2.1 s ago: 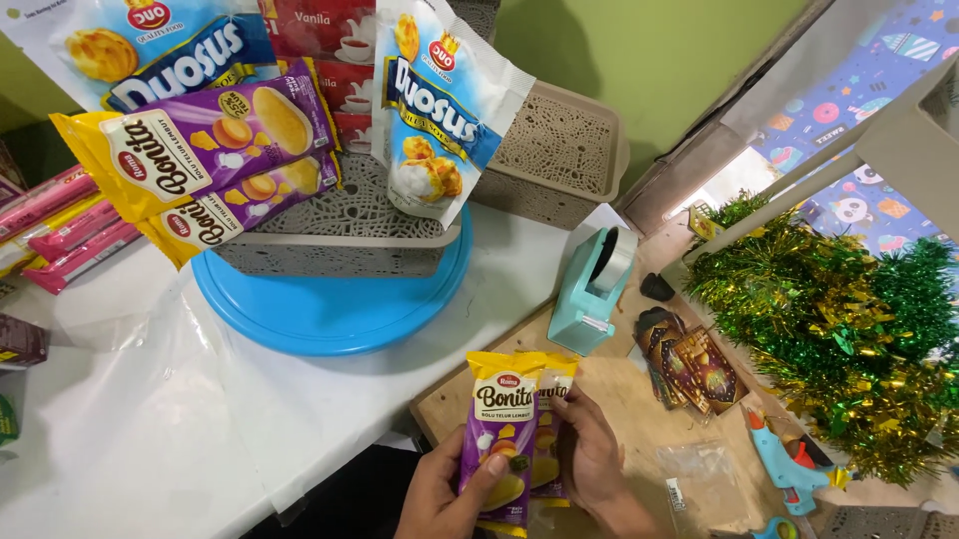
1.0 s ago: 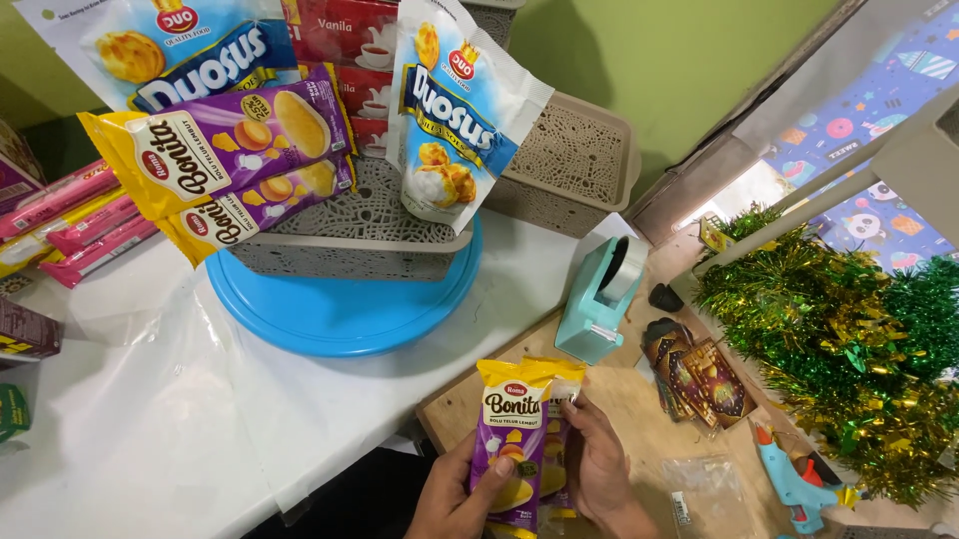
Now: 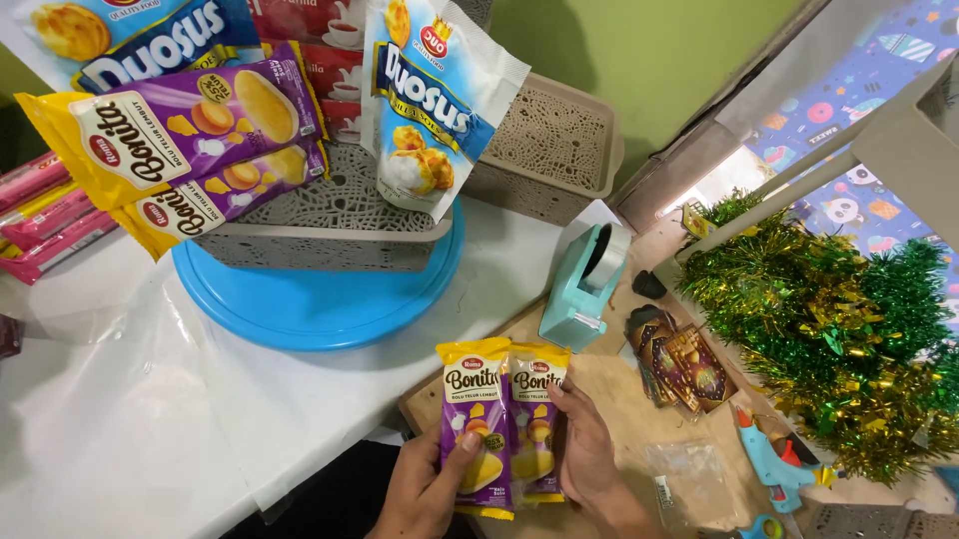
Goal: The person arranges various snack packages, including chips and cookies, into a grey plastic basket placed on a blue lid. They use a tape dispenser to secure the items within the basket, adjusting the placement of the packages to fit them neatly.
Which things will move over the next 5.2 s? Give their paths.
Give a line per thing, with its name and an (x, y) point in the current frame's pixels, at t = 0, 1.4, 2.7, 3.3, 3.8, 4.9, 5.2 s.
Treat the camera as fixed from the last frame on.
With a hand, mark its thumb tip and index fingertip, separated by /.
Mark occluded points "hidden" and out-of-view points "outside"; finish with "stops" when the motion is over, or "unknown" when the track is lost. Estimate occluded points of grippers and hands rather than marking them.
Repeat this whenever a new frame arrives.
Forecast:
pair of purple and yellow Bonita snack packs: (501, 425) (511, 430) (510, 435) (536, 415) (465, 303) (476, 299) (468, 300)
left hand: (479, 434)/(495, 425) (505, 441)/(500, 432) (503, 395)/(476, 389) (530, 497)/(517, 413) (369, 312)/(365, 280) (386, 324)/(382, 277) (368, 321)/(369, 288)
right hand: (550, 387)/(529, 376) (532, 416)/(526, 375) (537, 391)/(522, 374) (584, 375)/(570, 369) (534, 349)/(543, 297) (545, 328)/(544, 325) (539, 329)/(536, 318)

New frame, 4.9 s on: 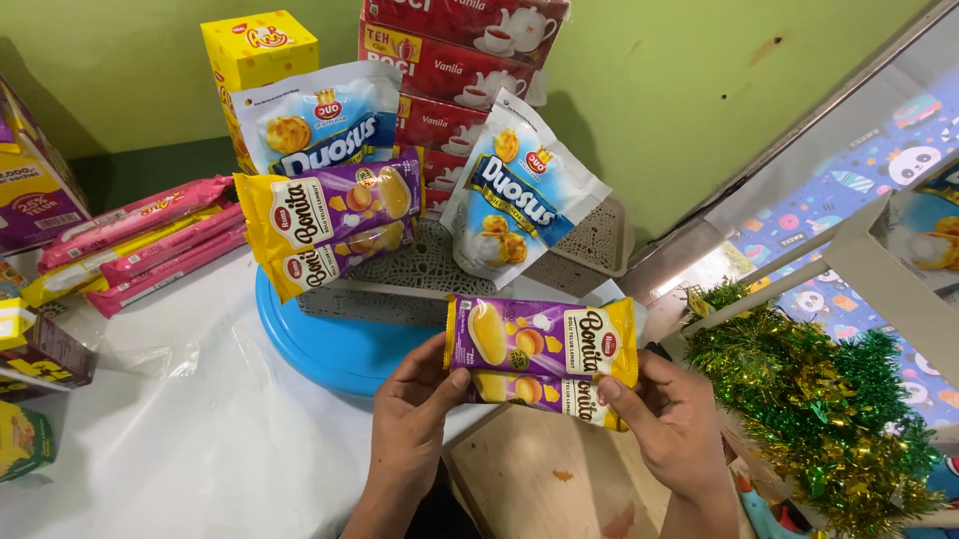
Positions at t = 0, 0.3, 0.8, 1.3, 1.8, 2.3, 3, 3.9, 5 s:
pair of purple and yellow Bonita snack packs: (541, 356) (535, 357) (531, 362) (526, 368) (518, 370) (514, 380) (516, 229) (531, 301) (560, 318)
left hand: (464, 373)/(454, 333) (450, 370)/(445, 341) (451, 374)/(445, 344) (436, 378)/(441, 356) (428, 383)/(428, 368) (431, 370)/(456, 351) (474, 297)/(471, 239) (470, 216)/(447, 205) (469, 253)/(489, 245)
right hand: (602, 384)/(597, 382) (597, 385)/(589, 375) (594, 383)/(588, 362) (597, 372)/(589, 363) (594, 370)/(590, 378) (590, 384)/(591, 329) (557, 260)/(596, 240) (579, 366)/(622, 358) (628, 335)/(655, 308)

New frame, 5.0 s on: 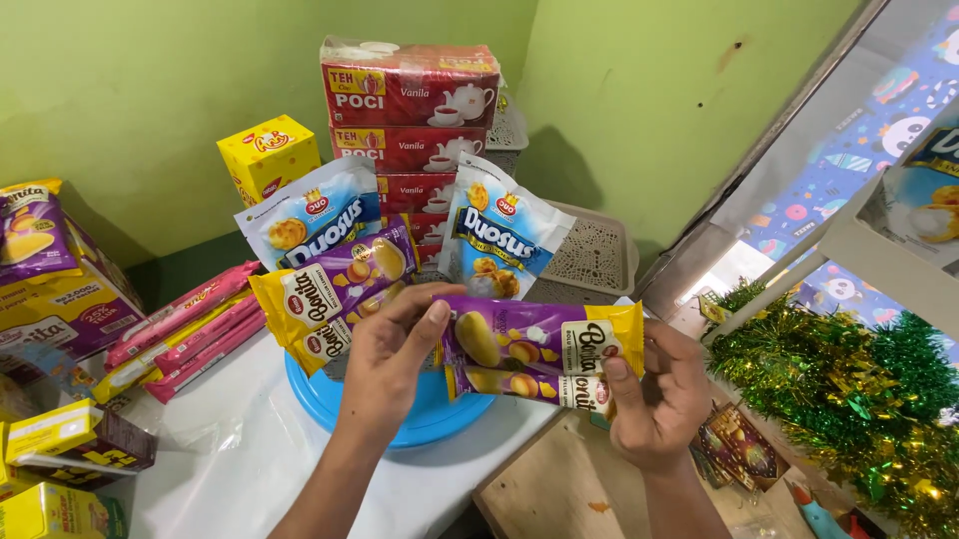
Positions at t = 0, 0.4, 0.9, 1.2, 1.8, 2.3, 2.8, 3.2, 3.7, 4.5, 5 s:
pair of purple and yellow Bonita snack packs: (539, 353) (537, 337) (515, 266) (514, 271) (506, 275) (501, 263) (498, 280) (482, 309) (477, 313) (472, 325) (472, 328)
left hand: (442, 307)/(465, 295) (457, 284)/(453, 320) (441, 206)/(447, 247) (441, 210)/(444, 254) (448, 237)/(440, 230) (478, 307)/(468, 269) (472, 321)/(459, 266) (480, 376)/(463, 292) (481, 393)/(463, 285) (475, 393)/(460, 298) (472, 395)/(459, 302)
right hand: (611, 360)/(634, 330) (597, 364)/(624, 337) (552, 328)/(569, 304) (549, 328)/(559, 319) (534, 337)/(547, 330) (541, 324)/(548, 291) (525, 334)/(514, 318) (494, 387)/(496, 343) (563, 328)/(534, 278) (429, 238)/(420, 232) (444, 214)/(456, 225)

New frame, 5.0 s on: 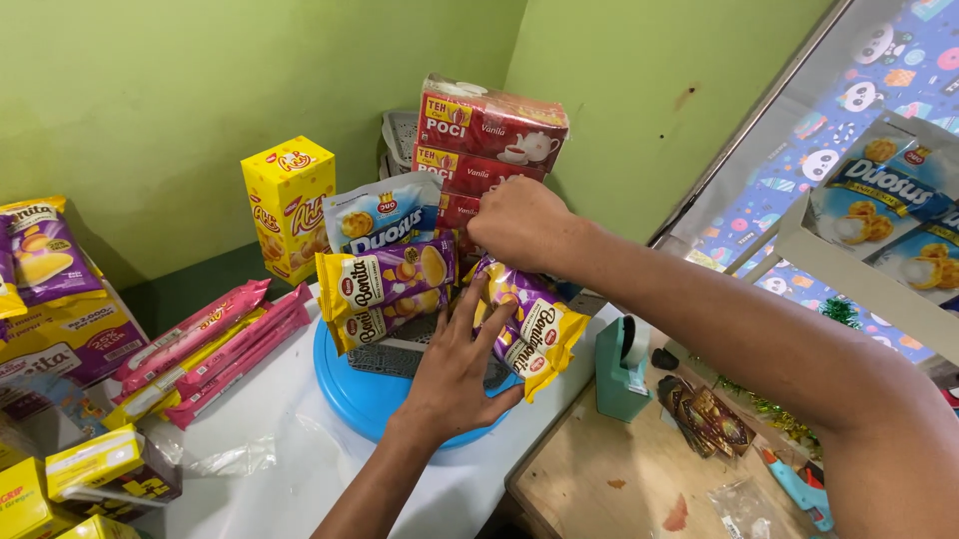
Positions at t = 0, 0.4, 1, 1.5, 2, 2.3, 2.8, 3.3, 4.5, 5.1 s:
pair of purple and yellow Bonita snack packs: (526, 323) (525, 319) (526, 317) (522, 316) (519, 318) (520, 317) (520, 314) (527, 312) (531, 321) (475, 498)
strip of clear tape: hidden hidden hidden (630, 375) (632, 385) (623, 393) (617, 394) (619, 392) (599, 417) (542, 491)
left hand: (526, 384)/(518, 301) (526, 386)/(517, 302) (522, 379)/(517, 301) (512, 370)/(517, 302) (514, 373)/(517, 307) (511, 372)/(516, 306) (512, 369)/(514, 304) (513, 354)/(521, 297) (496, 265)/(494, 250) (499, 434)/(488, 391)
right hand: (488, 227)/(496, 236) (498, 215)/(507, 210) (657, 353)/(656, 346) (636, 379)/(628, 385) (642, 391)/(638, 396) (638, 402)/(635, 417) (622, 403)/(619, 424) (620, 412)/(621, 428) (592, 419)/(602, 440) (539, 497)/(553, 503)

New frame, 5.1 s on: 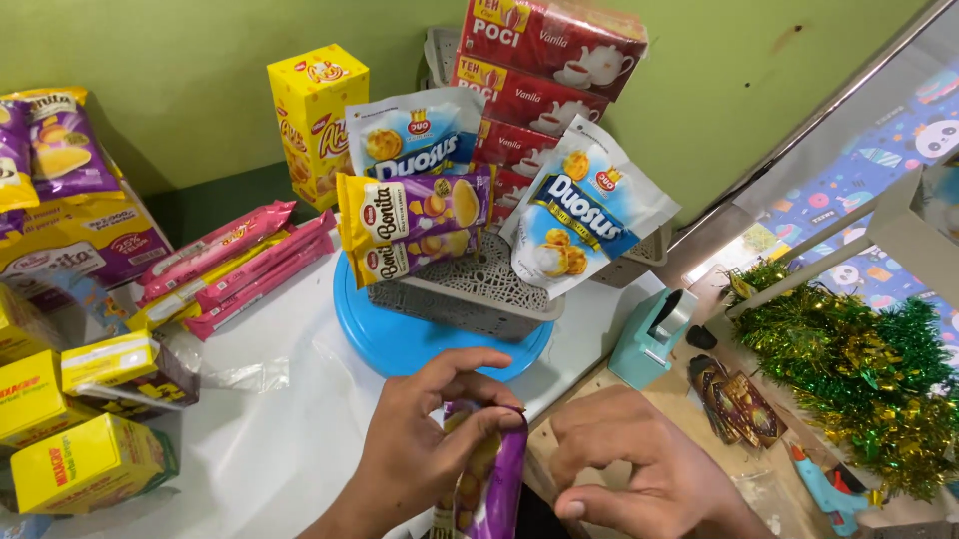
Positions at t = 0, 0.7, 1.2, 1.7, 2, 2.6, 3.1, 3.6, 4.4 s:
pair of purple and yellow Bonita snack packs: (482, 473) (469, 510) (506, 496) (563, 312) (563, 280) (567, 269) (569, 264) (579, 255) (573, 244)
strip of clear tape: (560, 488) (505, 448) (534, 435) (566, 203) (562, 164) (552, 158) (551, 157) (554, 152) hidden
left hand: (517, 409)/(511, 361) (504, 430)/(511, 377) (549, 479)/(537, 376) (575, 230)/(550, 171) (559, 183)/(532, 151) (553, 169)/(530, 152) (537, 163)/(517, 150) (543, 159)/(530, 166) (580, 308)/(570, 259)
right hand: (558, 499)/(571, 499) (500, 460)/(546, 454) (530, 453)/(578, 422) (564, 211)/(612, 182) (571, 153)/(579, 148) (595, 122)/(586, 139) (561, 112)/(566, 120) (538, 156)/outside (534, 141)/outside

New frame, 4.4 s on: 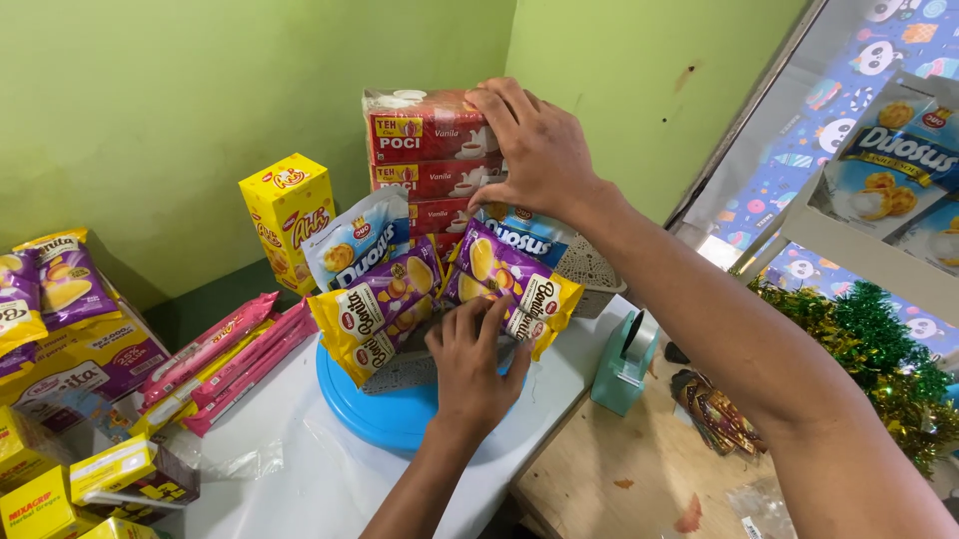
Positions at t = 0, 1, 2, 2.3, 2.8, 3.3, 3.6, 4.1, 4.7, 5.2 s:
pair of purple and yellow Bonita snack packs: (511, 286) (517, 281) (527, 302) (518, 308) (512, 311) (503, 316) (526, 305) (531, 283) (531, 284) (540, 273)
left hand: (529, 341)/(510, 299) (535, 342)/(508, 289) (481, 222)/(472, 225) (474, 214)/(474, 224) (472, 213)/(480, 228) (473, 219)/(483, 219) (474, 230)/(480, 226) (471, 231)/(472, 228) (486, 239)/(451, 219) (482, 211)/(477, 208)
right hand: (462, 206)/(473, 93) (459, 201)/(475, 98) (475, 183)/(471, 102) (486, 210)/(471, 97) (487, 204)/(471, 99) (505, 201)/(470, 98) (496, 175)/(491, 117) (571, 284)/(572, 269) (570, 262)/(565, 251) (580, 260)/(586, 241)

